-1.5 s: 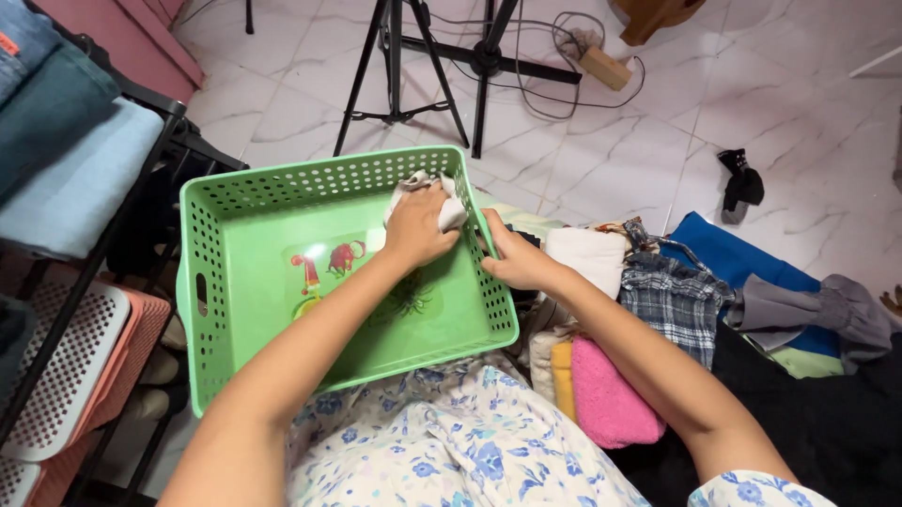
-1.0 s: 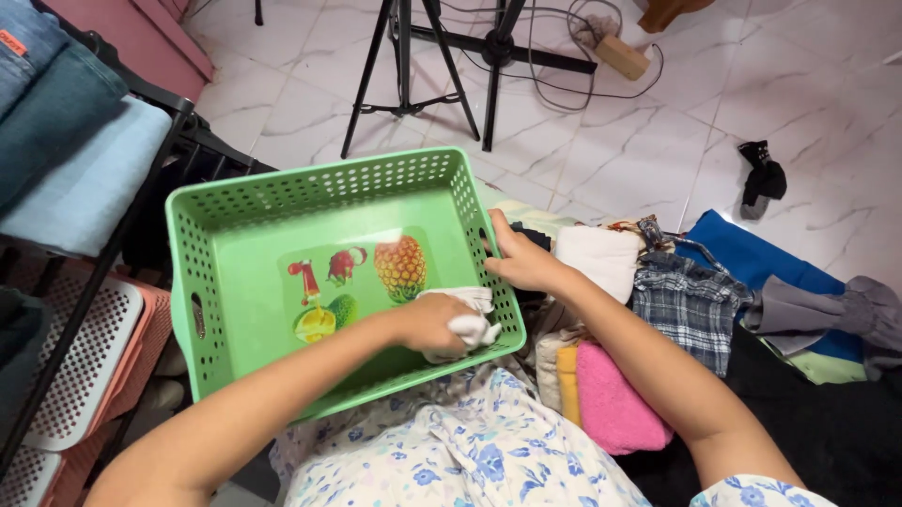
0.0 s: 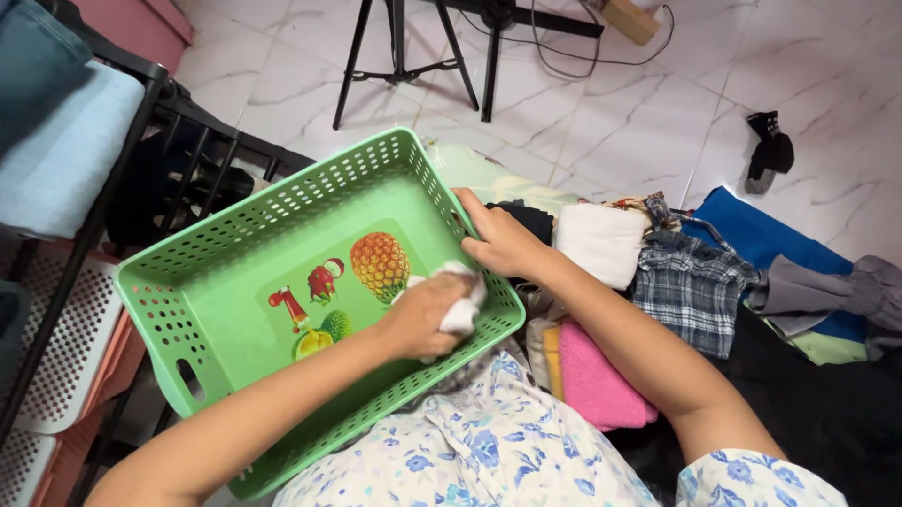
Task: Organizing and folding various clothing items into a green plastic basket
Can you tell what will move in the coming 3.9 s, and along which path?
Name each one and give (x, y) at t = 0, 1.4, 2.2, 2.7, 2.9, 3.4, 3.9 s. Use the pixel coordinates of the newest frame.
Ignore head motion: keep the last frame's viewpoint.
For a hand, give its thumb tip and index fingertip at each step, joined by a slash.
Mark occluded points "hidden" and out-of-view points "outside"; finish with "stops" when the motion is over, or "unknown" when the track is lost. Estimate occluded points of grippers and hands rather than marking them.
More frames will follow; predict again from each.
green plastic basket with fruit print: (324, 303) (339, 262) (319, 264) (319, 264) (319, 269) (336, 251) (369, 254)
white wiping rag: (454, 300) (399, 315) (461, 246) (408, 298) (367, 362) (404, 224) (437, 163)
left hand: (465, 333)/(470, 303) (395, 337)/(417, 310) (461, 269)/(469, 239) (410, 315)/(425, 297) (361, 368)/(387, 354) (411, 251)/(417, 204) (450, 191)/(445, 153)
right hand: (474, 242)/(448, 200) (475, 192)/(480, 132) (477, 197)/(465, 173) (477, 199)/(465, 171) (466, 190)/(457, 166) (494, 195)/(501, 146) (471, 213)/(473, 156)

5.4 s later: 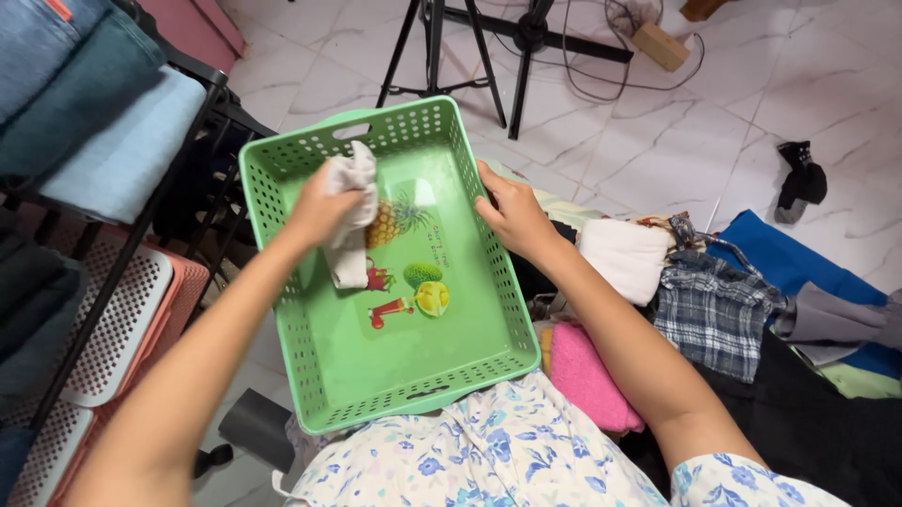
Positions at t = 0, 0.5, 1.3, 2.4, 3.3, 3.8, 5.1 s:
green plastic basket with fruit print: (392, 265) (396, 266) (389, 268) (385, 276) (382, 281) (416, 165) (423, 162)
white wiping rag: (352, 208) (445, 171) (354, 213) (325, 227) (366, 400) (324, 216) (338, 213)
left hand: (380, 205)/(368, 182) (462, 193)/(453, 168) (376, 223)/(366, 182) (316, 224)/(303, 203) (357, 420)/(343, 398) (318, 250)/(311, 224) (345, 241)/(329, 209)
right hand: (480, 201)/(472, 160) (482, 210)/(475, 171) (482, 207)/(476, 169) (483, 219)/(476, 180) (482, 241)/(466, 198) (516, 229)/(522, 189) (513, 249)/(519, 194)

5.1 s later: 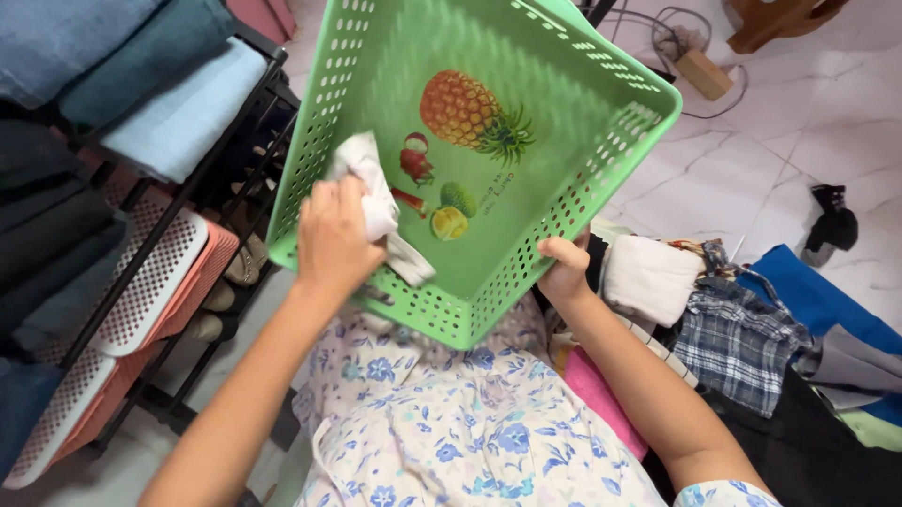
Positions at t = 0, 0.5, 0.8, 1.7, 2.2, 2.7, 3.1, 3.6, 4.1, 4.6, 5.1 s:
green plastic basket with fruit print: (462, 162) (450, 165) (446, 163) (463, 161) (468, 169) (472, 162) (543, 1) outside outside outside (522, 12)
white wiping rag: (375, 201) (359, 224) (364, 227) (409, 248) (378, 236) (445, 260) (312, 129) (300, 143) (324, 146) (352, 123) (382, 70)
left hand: (378, 231)/(367, 197) (372, 249)/(332, 207) (370, 253)/(336, 222) (422, 261)/(402, 234) (383, 263)/(358, 229) (437, 270)/(432, 245) (271, 127)/(283, 110) (263, 144)/(272, 129) (294, 137)/(297, 126) (322, 112)/(331, 103) (413, 113)/(380, 83)
right hand: (541, 258)/(554, 205) (525, 267)/(545, 201) (519, 270)/(557, 193) (527, 246)/(583, 184) (541, 257)/(579, 188) (540, 228)/(558, 193) (541, 109)/(641, 31) outside (463, 14)/outside (510, 45)/outside (543, 105)/(610, 55)

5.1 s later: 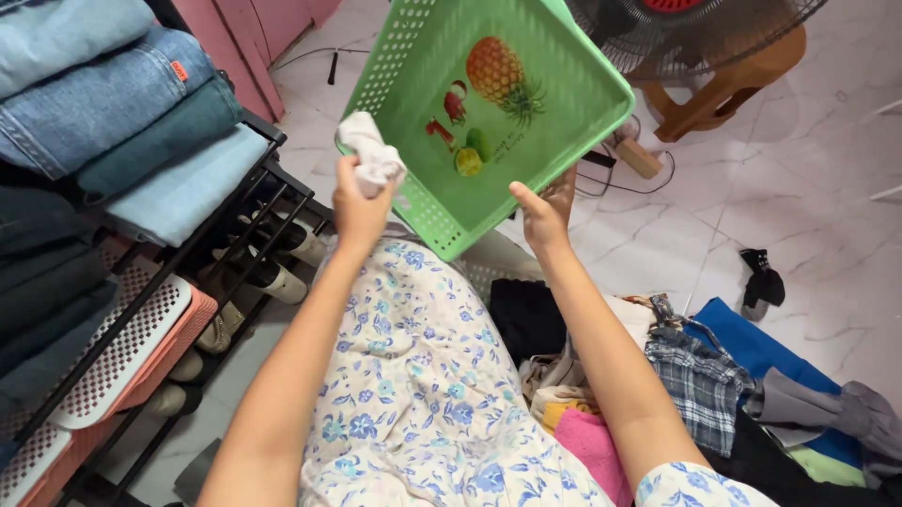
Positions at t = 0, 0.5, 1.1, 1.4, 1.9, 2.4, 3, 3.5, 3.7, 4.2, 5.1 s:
green plastic basket with fruit print: (486, 113) (468, 125) (479, 129) (469, 132) (472, 121) (500, 93) (474, 125) (528, 99) (566, 94) (612, 115) (763, 194)
white wiping rag: (371, 152) (432, 212) (459, 224) (457, 227) (459, 251) (369, 136) (439, 230) (382, 233) (313, 171) (374, 173) (519, 187)
left hand: (397, 187)/(368, 163) (444, 246)/(449, 217) (458, 268)/(467, 239) (476, 254)/(470, 233) (462, 258)/(468, 255) (375, 165)/(362, 134) (473, 244)/(473, 228) (409, 238)/(403, 230) (311, 187)/(308, 168) (359, 161)/(357, 147) (515, 166)/(511, 165)
right hand: (506, 182)/(556, 145) (524, 209)/(543, 169) (534, 221)/(539, 185) (529, 217)/(536, 181) (536, 205)/(548, 170) (544, 183)/(574, 138) (518, 205)/(546, 151) (566, 187)/(598, 153) (600, 154)/(684, 84) (642, 179)/(701, 140) (783, 294)/(828, 284)

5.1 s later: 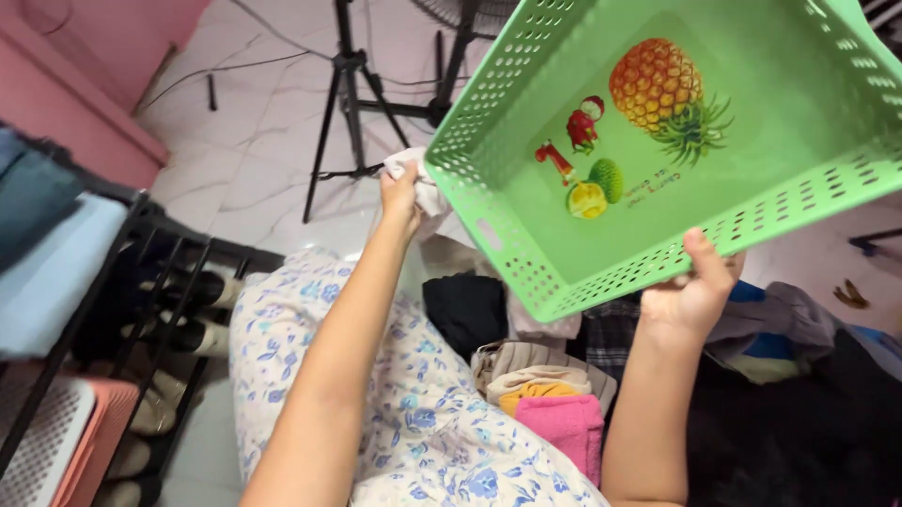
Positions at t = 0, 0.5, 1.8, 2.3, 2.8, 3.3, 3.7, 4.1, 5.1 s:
green plastic basket with fruit print: (648, 141) (460, 195) (328, 375) (316, 379) stops
white wiping rag: (420, 186) hidden (443, 224) (443, 224) hidden hidden hidden hidden hidden
folded pink towel: (564, 430) (564, 430) (553, 453) (510, 382) (259, 350) (296, 368) (241, 358) stops
left hand: (415, 161)/(413, 160) (334, 243)/(320, 221) (213, 379)/(151, 338) (380, 437)/(377, 325) (244, 387)/(202, 344) (299, 433)/(267, 370) (292, 429)/(260, 373) (296, 429)/(263, 372) (305, 425)/(266, 369)
right hand: (686, 237)/(725, 216) (534, 261)/(538, 254) (564, 469)/(549, 415) (527, 384)/(506, 335) (281, 353)/(268, 302) (301, 362)/(291, 324) (267, 339)/(253, 313) (184, 309)/(180, 318) (210, 264)/(213, 265)

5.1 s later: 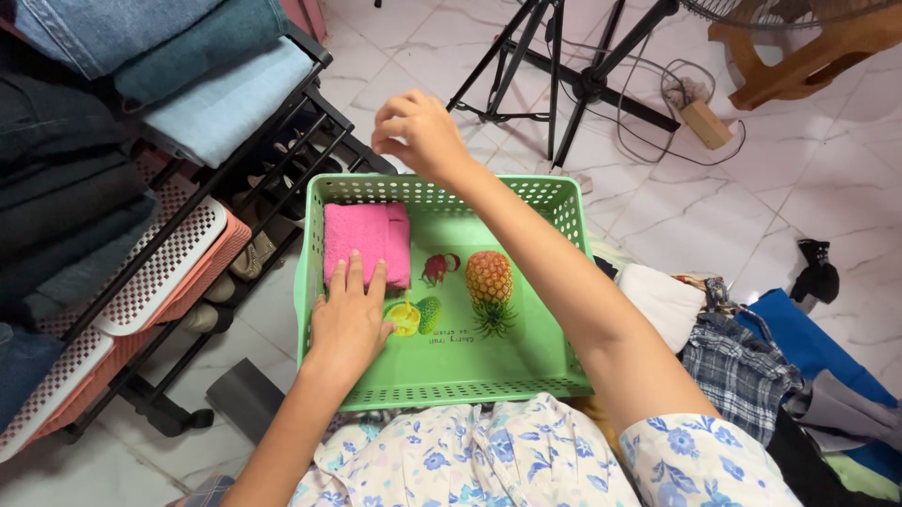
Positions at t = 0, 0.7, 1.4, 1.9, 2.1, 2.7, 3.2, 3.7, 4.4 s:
folded pink towel: (366, 245) (373, 253) (373, 273) (374, 276) (375, 276) (375, 274) (374, 273) (374, 268) (379, 233)
left hand: (394, 326)/(380, 262) (386, 328)/(381, 276) (384, 334)/(386, 295) (386, 334)/(386, 298) (386, 334)/(386, 298) (387, 333)/(387, 297) (387, 333)/(387, 298) (363, 307)/(378, 294) (391, 287)/(391, 235)
right hand: (371, 146)/(374, 147) (409, 128)/(400, 128) (383, 167)/(370, 167) (373, 220)/(352, 224) (369, 223)/(367, 228) (365, 230)/(358, 232) (368, 218)/(369, 218) (517, 118)/(508, 110) (633, 444)/(628, 374)

